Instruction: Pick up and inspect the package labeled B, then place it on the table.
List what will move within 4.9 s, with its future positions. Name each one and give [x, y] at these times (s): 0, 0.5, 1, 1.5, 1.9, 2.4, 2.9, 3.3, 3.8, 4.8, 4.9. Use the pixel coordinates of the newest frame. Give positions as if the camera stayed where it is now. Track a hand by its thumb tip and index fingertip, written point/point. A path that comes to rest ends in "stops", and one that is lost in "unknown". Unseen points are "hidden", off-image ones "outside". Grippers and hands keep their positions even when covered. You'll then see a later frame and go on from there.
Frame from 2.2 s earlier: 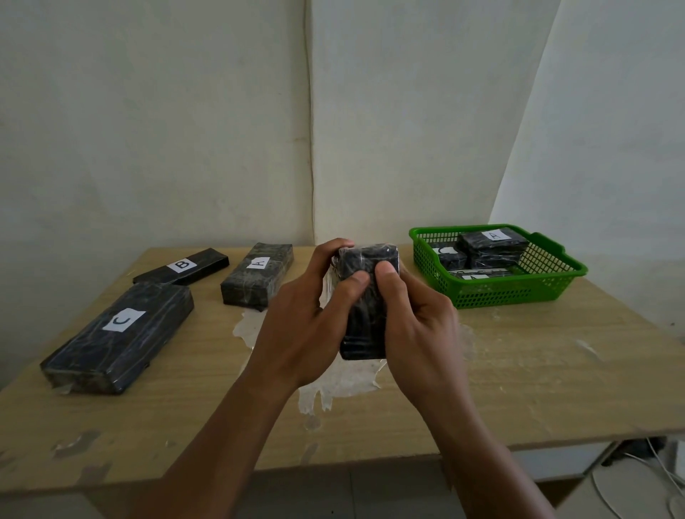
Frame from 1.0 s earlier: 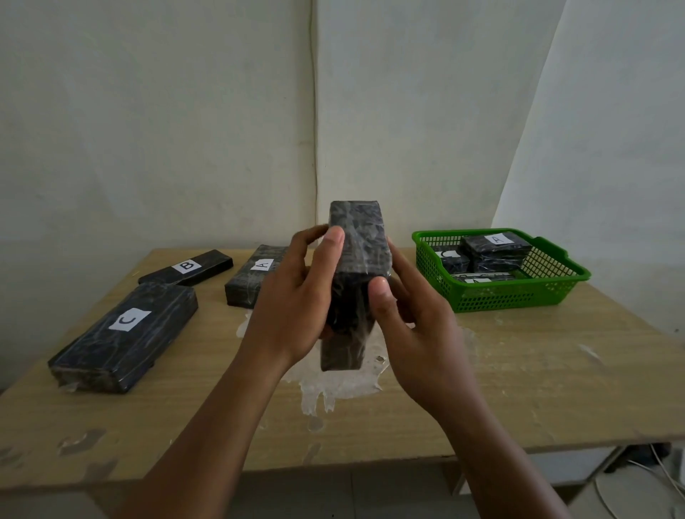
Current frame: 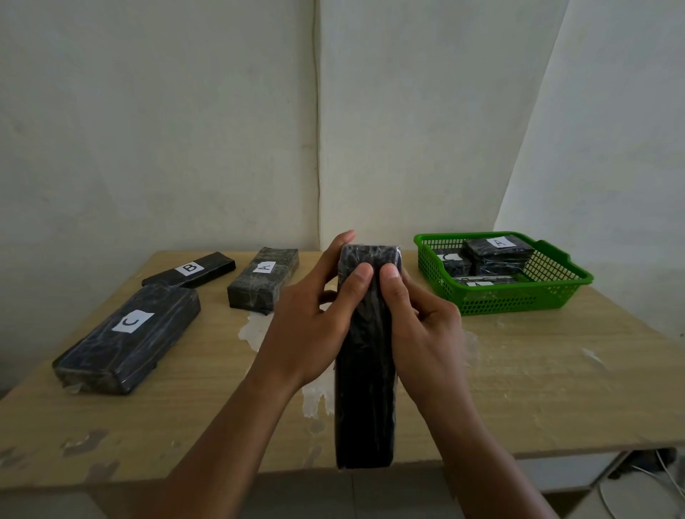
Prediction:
thick black wrapped package labeled B: [366, 353] [347, 308] [360, 293] [360, 285] [348, 292] [367, 323] [350, 362] [350, 365] [379, 307] [373, 256] [374, 256]
left hand: [365, 269]/[354, 223] [335, 252]/[322, 260] [369, 339]/[339, 250] [363, 312]/[349, 251] [364, 286]/[344, 260] [357, 295]/[341, 257] [355, 255]/[348, 249] [362, 260]/[348, 258] [380, 299]/[343, 244] [370, 327]/[336, 245] [369, 328]/[336, 247]
right hand: [389, 271]/[368, 266] [343, 318]/[357, 270] [366, 292]/[370, 275] [370, 325]/[360, 264] [363, 307]/[368, 263] [384, 280]/[406, 249] [395, 271]/[389, 264] [390, 272]/[390, 263] [392, 280]/[413, 267] [384, 334]/[403, 260] [384, 335]/[402, 259]

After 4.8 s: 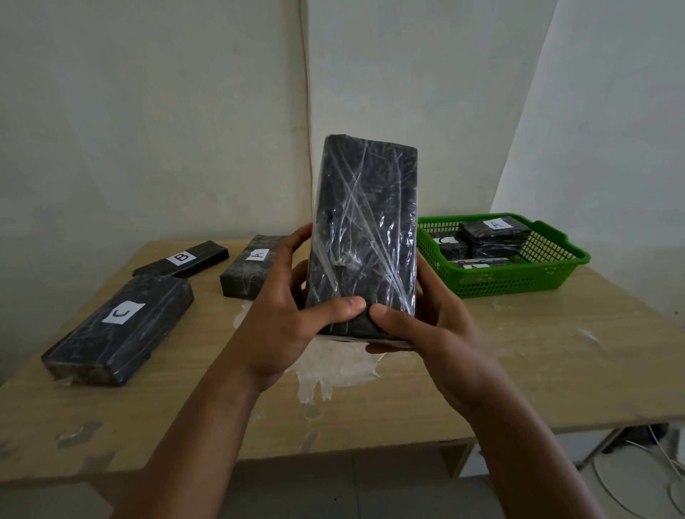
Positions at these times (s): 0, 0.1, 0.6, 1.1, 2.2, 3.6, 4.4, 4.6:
thick black wrapped package labeled B: [364, 238] [365, 238] [384, 254] [370, 302] [351, 288] [370, 248] stops
left hand: [361, 311]/[326, 227] [361, 313]/[326, 230] [353, 265]/[342, 220] [348, 297]/[293, 230] [339, 315]/[310, 267] [363, 264]/[338, 248] [365, 260]/[339, 244] [364, 263]/[329, 239]
right hand: [377, 318]/[395, 242] [376, 319]/[395, 241] [416, 284]/[415, 248] [432, 292]/[378, 299] [398, 269]/[401, 274] [374, 314]/[377, 306] stops

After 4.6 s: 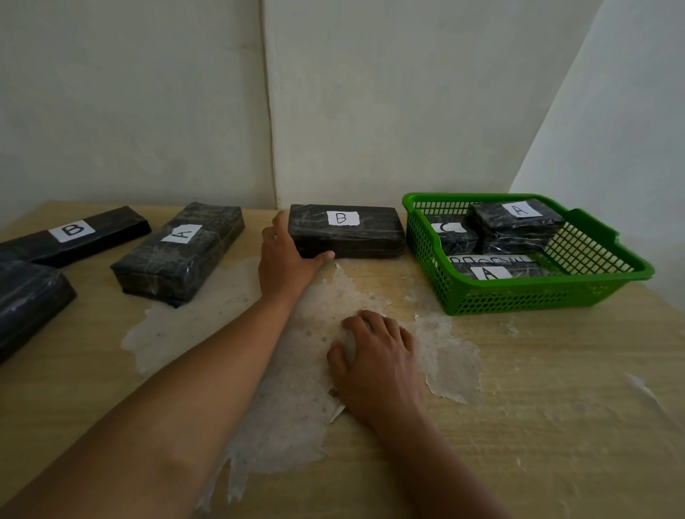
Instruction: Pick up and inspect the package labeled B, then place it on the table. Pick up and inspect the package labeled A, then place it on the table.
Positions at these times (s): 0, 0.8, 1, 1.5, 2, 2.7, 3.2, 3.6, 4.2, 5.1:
black wrapped package labeled A: [181, 249] [181, 264] [185, 295] [223, 381] [238, 394] outside outside outside [286, 358] [243, 256]
left hand: [335, 254]/[288, 216] [191, 291]/[149, 260] [187, 332]/[149, 291] [192, 479]/[155, 393] [149, 442]/[141, 378] [131, 387]/[140, 357] [140, 393]/[127, 395] [112, 368]/[144, 372] [149, 494]/[156, 335] [147, 469]/[88, 270]
right hand: [335, 339]/[344, 319] [334, 339]/[344, 317] [336, 344]/[346, 322] [288, 358]/[302, 340] [258, 376]/[309, 313] [218, 418]/[254, 333] [220, 395]/[242, 363] [228, 381]/[235, 351] [313, 322]/[301, 325] [160, 502]/[298, 276]

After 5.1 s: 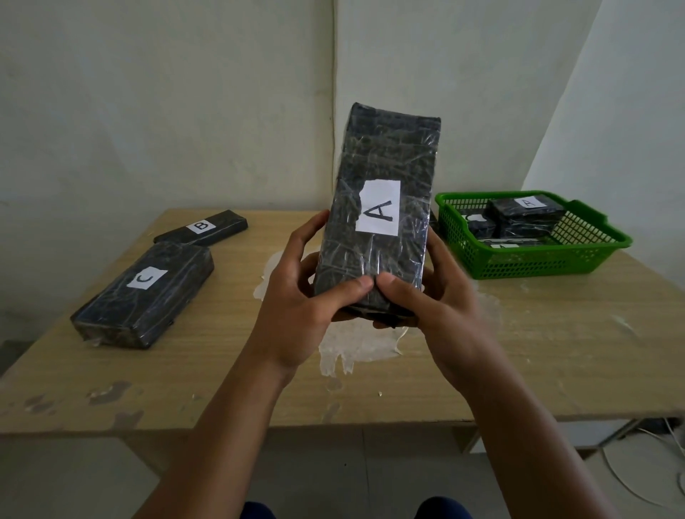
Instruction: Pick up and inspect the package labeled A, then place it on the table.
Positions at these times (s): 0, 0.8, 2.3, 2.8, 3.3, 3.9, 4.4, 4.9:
black wrapped package labeled A: [379, 213] [380, 220] [385, 318] [387, 291] [376, 298] [364, 250] [367, 233] [388, 248]
left hand: [366, 283]/[334, 212] [375, 239]/[358, 221] [385, 216]/[384, 212] [400, 273]/[369, 189] [372, 219]/[362, 195] [375, 240]/[350, 232] [378, 306]/[371, 220] [386, 256]/[377, 209]
right hand: [381, 284]/[408, 219] [404, 247]/[420, 212] [400, 221]/[400, 201] [411, 236]/[416, 185] [377, 234]/[392, 185] [377, 249]/[370, 230] [372, 264]/[373, 228] [452, 209]/[391, 218]

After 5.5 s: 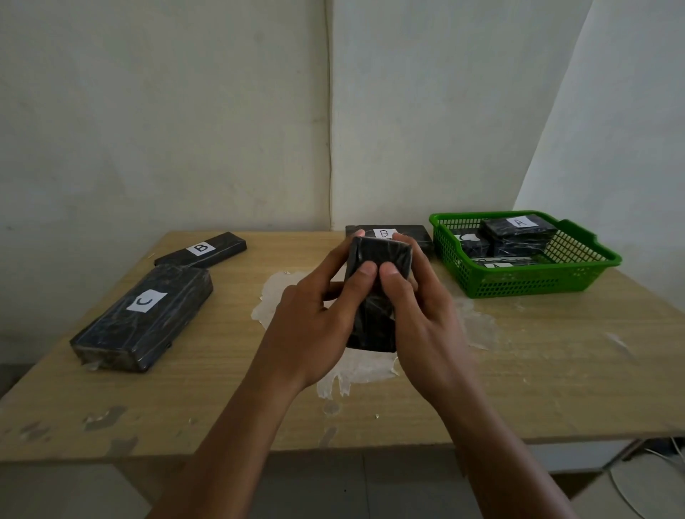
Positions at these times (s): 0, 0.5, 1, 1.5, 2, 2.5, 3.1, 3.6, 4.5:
black wrapped package labeled A: [377, 292] [390, 249] [394, 257] [372, 324] [368, 341] [384, 313] [372, 259] [382, 268] [388, 256]
left hand: [369, 266]/[368, 222] [373, 272]/[364, 216] [390, 284]/[365, 222] [368, 260]/[377, 234] [361, 248]/[380, 249] [385, 305]/[371, 250] [375, 295]/[366, 234] [396, 293]/[364, 230] [368, 270]/[370, 230]
right hand: [387, 268]/[388, 232] [397, 267]/[393, 243] [422, 248]/[401, 237] [415, 258]/[392, 259] [394, 266]/[408, 220] [414, 246]/[395, 268] [378, 280]/[380, 248] [412, 247]/[382, 239] [391, 276]/[384, 242]

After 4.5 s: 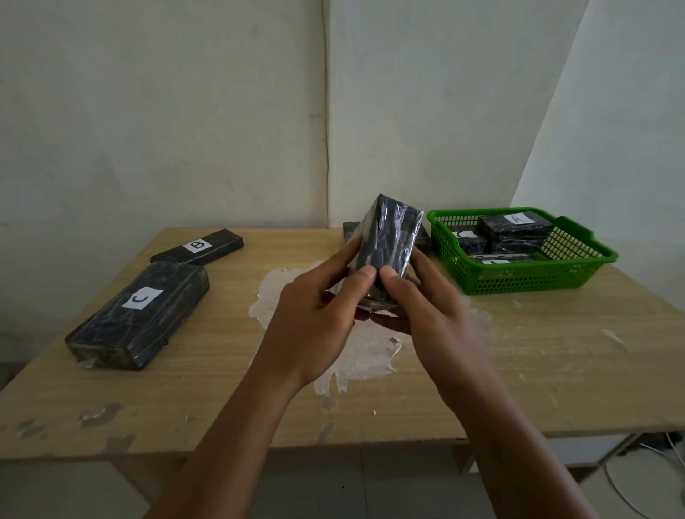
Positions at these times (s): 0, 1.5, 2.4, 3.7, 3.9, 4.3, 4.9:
black wrapped package labeled A: [385, 251] [368, 356] [386, 290] [372, 233] [379, 252] [377, 259] [366, 291]
left hand: [365, 266]/[367, 226] [346, 239]/[347, 238] [378, 296]/[345, 232] [363, 245]/[335, 203] [347, 247]/[343, 208] [336, 271]/[300, 239] [368, 288]/[335, 266]
right hand: [388, 272]/[381, 238] [404, 243]/[392, 227] [409, 244]/[419, 216] [358, 308]/[377, 234] [407, 267]/[395, 239] [470, 258]/[421, 259] [434, 256]/[405, 269]

